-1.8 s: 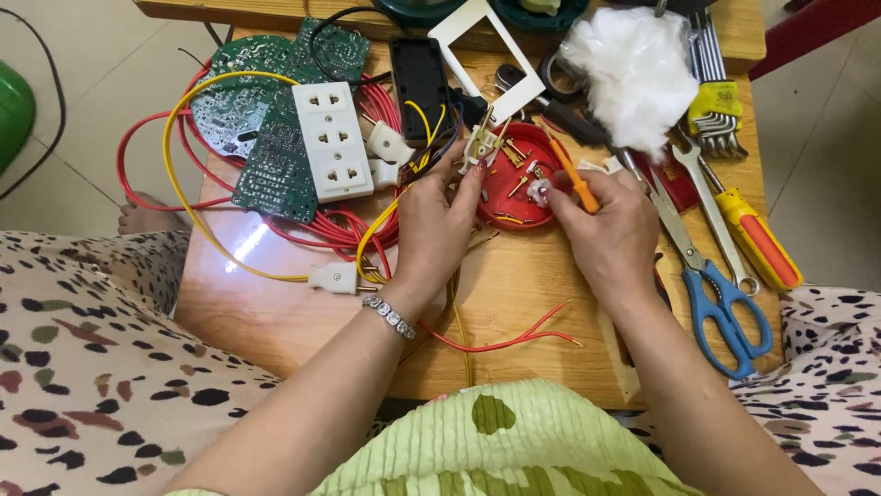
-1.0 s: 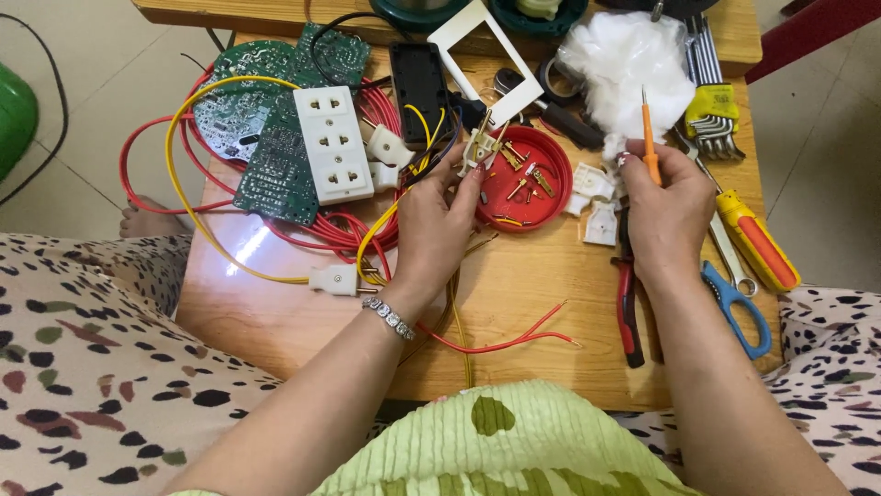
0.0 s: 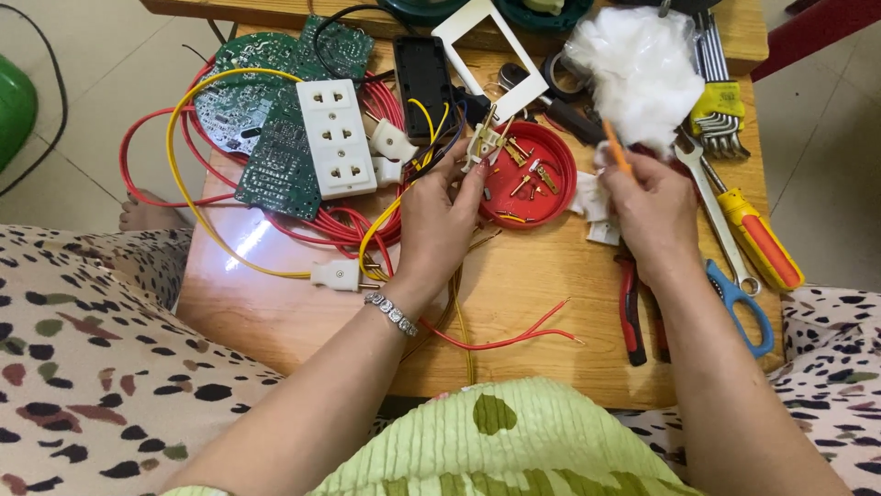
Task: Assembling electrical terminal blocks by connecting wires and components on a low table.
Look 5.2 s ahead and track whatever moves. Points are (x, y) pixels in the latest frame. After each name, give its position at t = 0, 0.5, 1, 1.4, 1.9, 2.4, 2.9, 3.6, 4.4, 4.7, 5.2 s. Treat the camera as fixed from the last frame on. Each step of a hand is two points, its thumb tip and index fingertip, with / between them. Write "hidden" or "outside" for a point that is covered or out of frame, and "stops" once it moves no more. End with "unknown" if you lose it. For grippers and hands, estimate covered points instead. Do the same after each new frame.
small orange screwdriver: (615, 149) (523, 175) (523, 179) (518, 182) (503, 192) (511, 199) (507, 206) (498, 210) (489, 207) stops
white plastic plug body: (485, 145) (485, 147) (482, 149) (494, 149) (482, 143) (478, 150) (471, 156) (466, 164) stops
golden twin-core wire: (461, 311) (460, 312) (459, 315) (459, 311) (475, 263) (496, 264) (501, 265) stops
left hand: (479, 173)/(473, 142) (478, 177)/(474, 146) (489, 185)/(468, 138) (479, 181)/(481, 134) (462, 144)/(468, 138) (455, 141)/(460, 140) (452, 141)/(459, 145) (460, 142)/(459, 146) (456, 146)/(455, 150) stops
right hand: (607, 174)/(605, 164) (554, 208)/(538, 179) (547, 210)/(532, 183) (543, 212)/(527, 189) (522, 222)/(508, 197) (523, 225)/(513, 199) (515, 226)/(509, 205) (508, 230)/(497, 208) (502, 231)/(493, 219) (500, 232)/(493, 210) (495, 230)/(489, 210)

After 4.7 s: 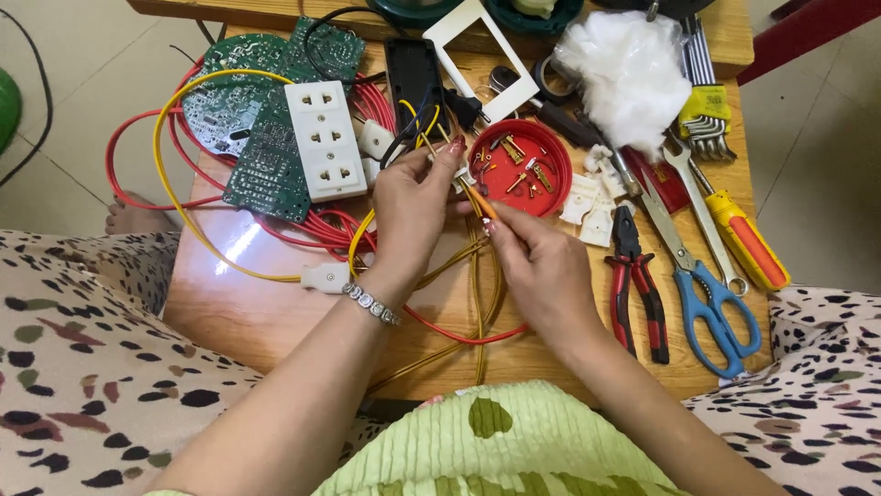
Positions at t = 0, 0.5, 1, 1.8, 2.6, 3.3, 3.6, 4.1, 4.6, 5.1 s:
small orange screwdriver: (483, 207) (482, 206) (489, 205) (501, 186) (535, 194) (535, 196) (533, 199) (534, 203) (536, 204) (516, 203)
white plastic plug body: (460, 168) (457, 170) (461, 176) (453, 172) (493, 149) stops
golden twin-core wire: (498, 271) (497, 272) (498, 275) (499, 267) (521, 261) (517, 265) (514, 266) (517, 268) (519, 261) (507, 260)
left hand: (450, 146)/(449, 151) (454, 149)/(453, 154) (461, 156)/(456, 159) (447, 144)/(444, 150) (463, 188)/(452, 175) (425, 224)/(436, 219) (426, 244)/(430, 237) (436, 221)/(434, 216) (479, 173)/(488, 170) (487, 128)/(484, 123)
right hand: (495, 232)/(488, 210) (489, 230)/(483, 211) (500, 224)/(493, 207) (517, 217)/(506, 202) (506, 225)/(514, 209) (506, 226)/(518, 209) (506, 230)/(517, 212) (508, 232)/(519, 218) (512, 227)/(521, 216) (497, 231)/(504, 215)

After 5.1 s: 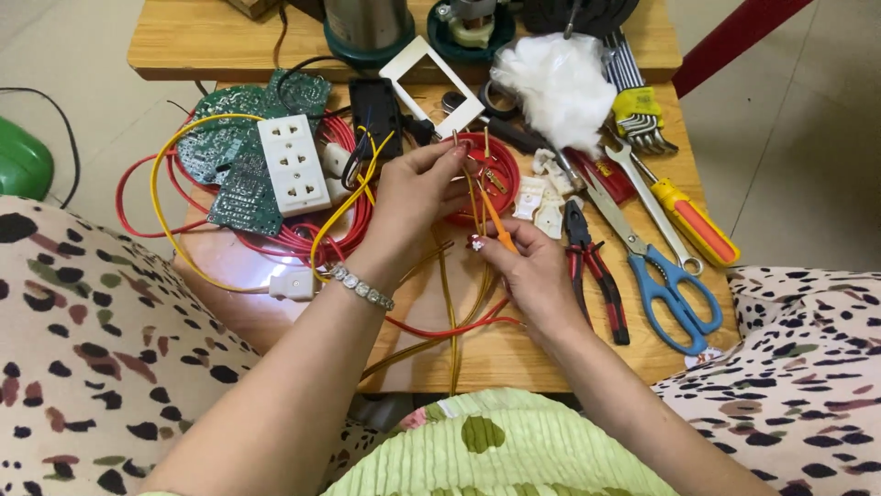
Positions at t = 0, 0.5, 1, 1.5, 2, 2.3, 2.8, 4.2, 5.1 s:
small orange screwdriver: (494, 218) (494, 157) (495, 167) (488, 172) (490, 173) (492, 179) (495, 182) stops
golden twin-core wire: (487, 273) (487, 256) (474, 257) (462, 262) (463, 261) (460, 266) stops
left hand: (461, 150)/(460, 143) (447, 131)/(441, 128) (450, 132)/(462, 133) (455, 143)/(461, 145) (451, 144)/(462, 147) (454, 146)/(463, 151) (456, 151)/(465, 154) (456, 158)/(462, 160) (464, 163)/(464, 160)
right hand: (477, 246)/(483, 230) (503, 188)/(503, 154) (518, 192)/(511, 172) (512, 198)/(506, 178) (512, 198)/(506, 179) (519, 197)/(511, 178) (523, 193)/(508, 183) (519, 200)/(507, 208) (515, 205)/(513, 186)

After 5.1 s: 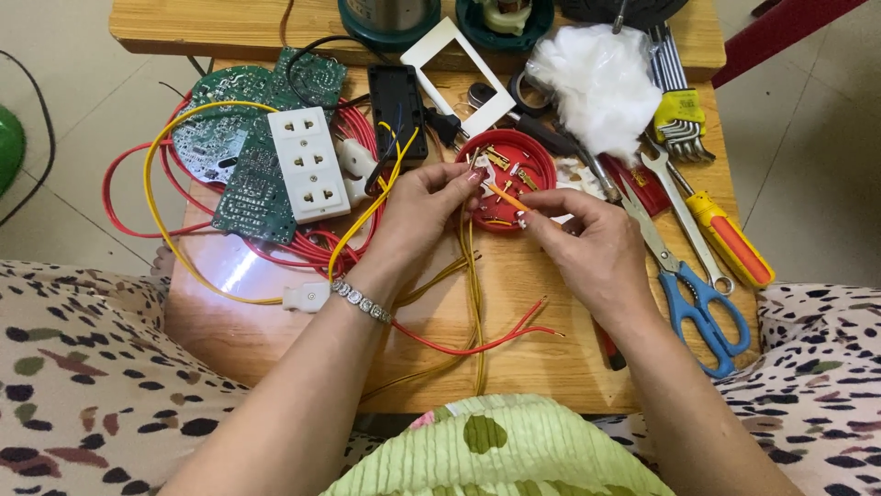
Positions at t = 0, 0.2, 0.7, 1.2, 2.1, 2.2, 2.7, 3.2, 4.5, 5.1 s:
small orange screwdriver: (509, 200) (516, 204) (525, 205) (545, 182) (571, 170) (573, 171) (556, 173) (513, 175) (499, 200) (502, 197)
brass plug pin: (475, 160) (472, 160) (476, 159) (515, 177) (513, 187) (512, 189) hidden hidden hidden hidden
left hand: (476, 176)/(475, 172) (476, 177)/(474, 173) (482, 174)/(479, 175) (510, 208)/(505, 201) (500, 204)/(482, 180) (495, 200)/(481, 183) (503, 186)/(500, 184) (468, 163)/(468, 171) (475, 165)/(471, 184) (476, 164)/(471, 186)
right hand: (529, 221)/(527, 201) (523, 225)/(525, 197) (529, 229)/(525, 200) (518, 195)/(518, 185) (541, 182)/(545, 185) (543, 187)/(545, 187) (531, 189)/(531, 188) (520, 201)/(513, 189) (526, 215)/(505, 206) (527, 217)/(517, 215)

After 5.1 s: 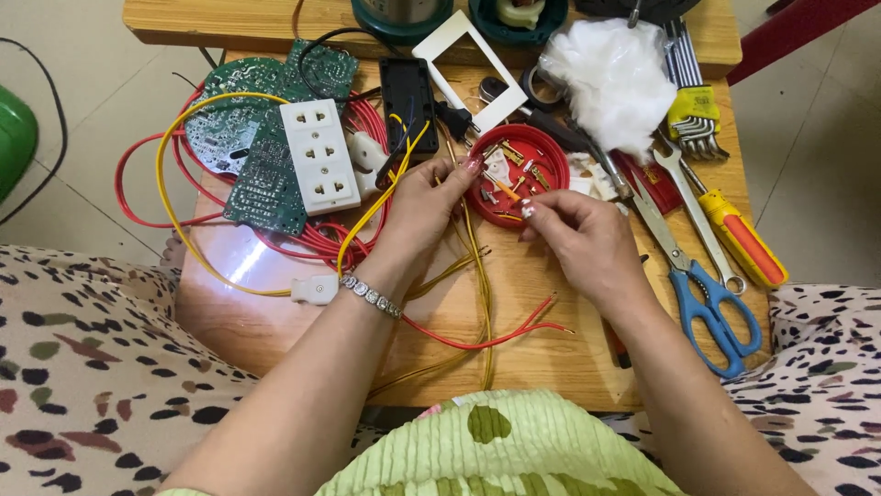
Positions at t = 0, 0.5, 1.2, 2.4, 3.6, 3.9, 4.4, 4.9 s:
left hand: (482, 159)/(477, 182) (482, 161)/(475, 186) (482, 158)/(476, 185) (483, 164)/(477, 187) (498, 178)/(493, 169) (485, 172)/(478, 165) (465, 162)/(470, 154) (459, 153)/(463, 157)
right hand: (533, 213)/(523, 211) (529, 215)/(522, 212) (532, 207)/(522, 218) (527, 218)/(521, 214) (541, 193)/(533, 221) (537, 198)/(526, 213) (533, 207)/(525, 196) (523, 214)/(524, 200)

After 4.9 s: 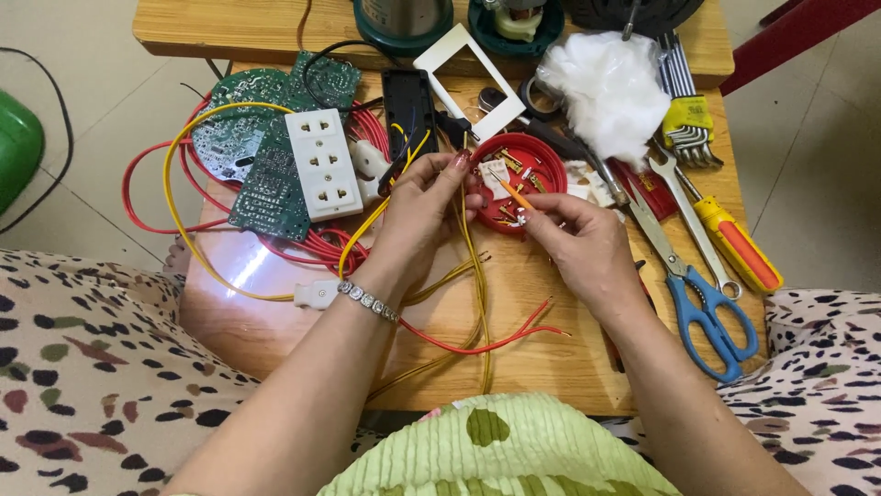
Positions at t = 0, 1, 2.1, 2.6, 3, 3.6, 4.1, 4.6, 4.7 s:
small orange screwdriver: (515, 194) (508, 197) (512, 205) (510, 203) (517, 204) (520, 204) (535, 210) (525, 204) (529, 206)
left hand: (460, 158)/(463, 162) (472, 167)/(477, 165) (475, 177)/(483, 175) stops
right hand: (523, 218)/(523, 204) (528, 214)/(520, 200) (534, 218)/(528, 208) (532, 220)/(527, 206) (532, 224)/(523, 208) (548, 224)/(531, 213) (535, 227)/(532, 203) (549, 228)/(534, 204) (541, 232)/(533, 202)

